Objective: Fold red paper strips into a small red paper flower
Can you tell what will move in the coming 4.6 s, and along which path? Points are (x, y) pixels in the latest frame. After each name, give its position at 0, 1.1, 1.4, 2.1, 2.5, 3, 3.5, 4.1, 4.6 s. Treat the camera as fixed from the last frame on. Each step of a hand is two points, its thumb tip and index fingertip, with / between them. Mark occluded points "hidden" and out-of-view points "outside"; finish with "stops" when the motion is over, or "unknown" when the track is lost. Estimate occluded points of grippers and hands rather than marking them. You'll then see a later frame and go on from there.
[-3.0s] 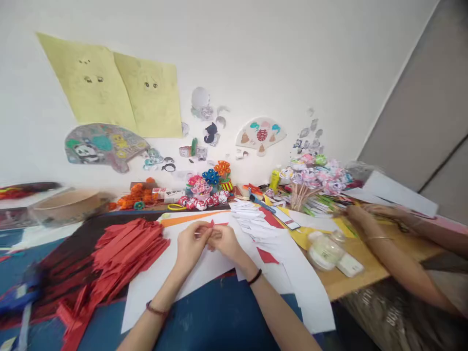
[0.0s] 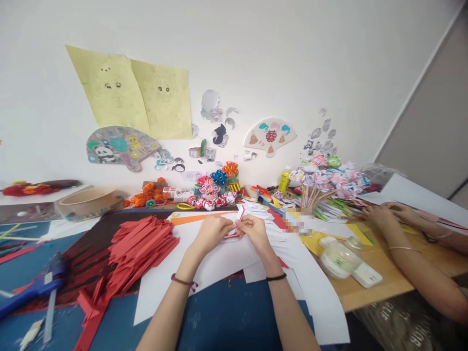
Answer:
bunch of red and white folded paper strips: (238, 222) (226, 230) (226, 231) (228, 228) (225, 239) (229, 249) (225, 252) stops
left hand: (235, 225)/(231, 235) (230, 223)/(226, 225) (228, 227)/(225, 233) (221, 231)/(228, 224) (218, 239)/(225, 240) (222, 249)/(223, 252) (216, 251)/(224, 254) (213, 251)/(221, 248) (212, 251)/(219, 252)
right hand: (237, 221)/(239, 225) (225, 230)/(228, 233) (225, 233)/(230, 236) (232, 224)/(231, 227) (231, 239)/(232, 239) (235, 248)/(234, 249) stops

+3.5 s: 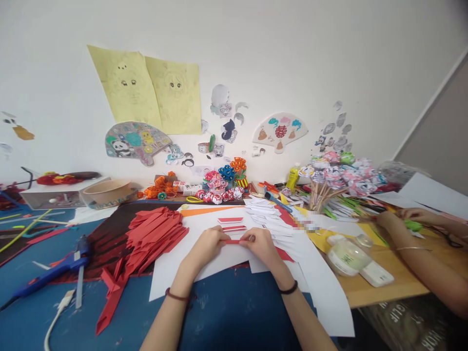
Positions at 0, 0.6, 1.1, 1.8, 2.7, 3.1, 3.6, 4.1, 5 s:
folded red paper strip: (233, 228) (233, 228) (233, 228) (234, 229) (239, 233) (240, 236) hidden hidden hidden
left hand: (223, 241)/(231, 243) (220, 241)/(227, 238) (219, 240)/(226, 242) (225, 228)/(226, 229) (237, 230)/(233, 235) (235, 233)/(233, 236) (240, 235)/(237, 237) (233, 237)/(242, 240) (230, 239)/(229, 243)

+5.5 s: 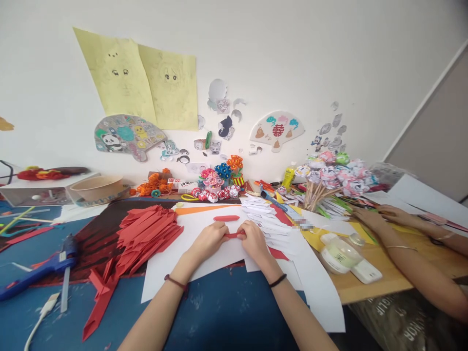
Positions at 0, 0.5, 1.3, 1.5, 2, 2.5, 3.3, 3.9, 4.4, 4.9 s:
bunch of red and white folded paper strips: (232, 235) (231, 234) (237, 230) (238, 229) (232, 217) (230, 214) (236, 212) stops
left hand: (229, 235)/(226, 238) (227, 217)/(226, 223) (237, 229)/(232, 235) (235, 229)/(232, 235) (236, 213)/(238, 220) (232, 209)/(239, 210) (236, 220)/(237, 226) (233, 219)/(234, 227) (229, 220)/(231, 219) (233, 213)/(236, 218)
right hand: (242, 234)/(238, 235) (242, 232)/(238, 233) (243, 232)/(239, 232) (243, 232)/(242, 225) (237, 210)/(230, 210) (230, 209)/(226, 211) (233, 210)/(232, 214) (231, 209)/(229, 212) (231, 208)/(233, 212) (236, 207)/(237, 217)

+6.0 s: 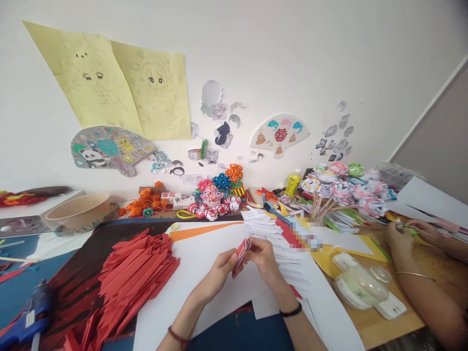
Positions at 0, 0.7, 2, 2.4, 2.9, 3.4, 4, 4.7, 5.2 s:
bunch of red and white folded paper strips: (241, 256) (242, 260) (242, 246) (244, 243) (262, 235) (264, 233) (264, 230) (257, 239) (256, 240)
left hand: (241, 251)/(245, 267) (240, 254)/(245, 271) (234, 249)/(240, 253) (238, 248)/(242, 255) (245, 206)/(245, 207) unknown
right hand: (241, 249)/(245, 256) (247, 254)/(243, 247) (239, 245)/(240, 245) (242, 242)/(242, 249) (267, 231)/(265, 236) (270, 228)/(267, 231) (267, 226)/(265, 234) (264, 235)/(263, 238) (261, 238)/(262, 238)

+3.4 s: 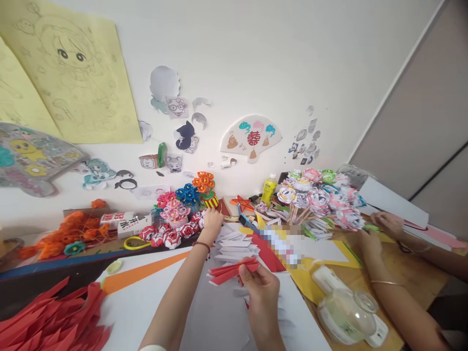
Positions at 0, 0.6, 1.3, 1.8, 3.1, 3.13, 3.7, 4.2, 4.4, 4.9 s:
bunch of red and white folded paper strips: (234, 270) (233, 267) (224, 284) (221, 287) (222, 289) stops
right hand: (241, 264)/(239, 265) (236, 263)/(235, 271) (231, 279)/(233, 279) (228, 285)/(231, 280) (231, 285)/(233, 285) (231, 285)/(233, 285) (228, 288)/(232, 286) stops

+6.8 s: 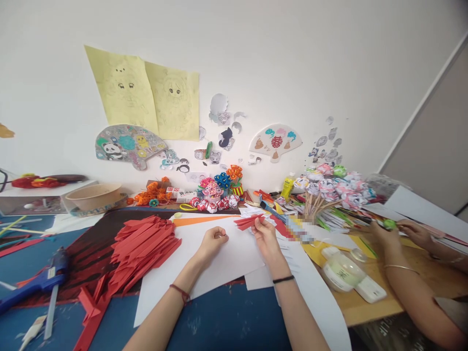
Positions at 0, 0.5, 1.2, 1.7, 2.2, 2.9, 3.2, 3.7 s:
left hand: (231, 237)/(225, 236) (232, 236)/(223, 236) (234, 238)/(227, 238) (230, 240)/(224, 240) (222, 240)/(227, 241) (225, 238)/(224, 238) (220, 242)/(224, 240) (228, 241)/(224, 242)

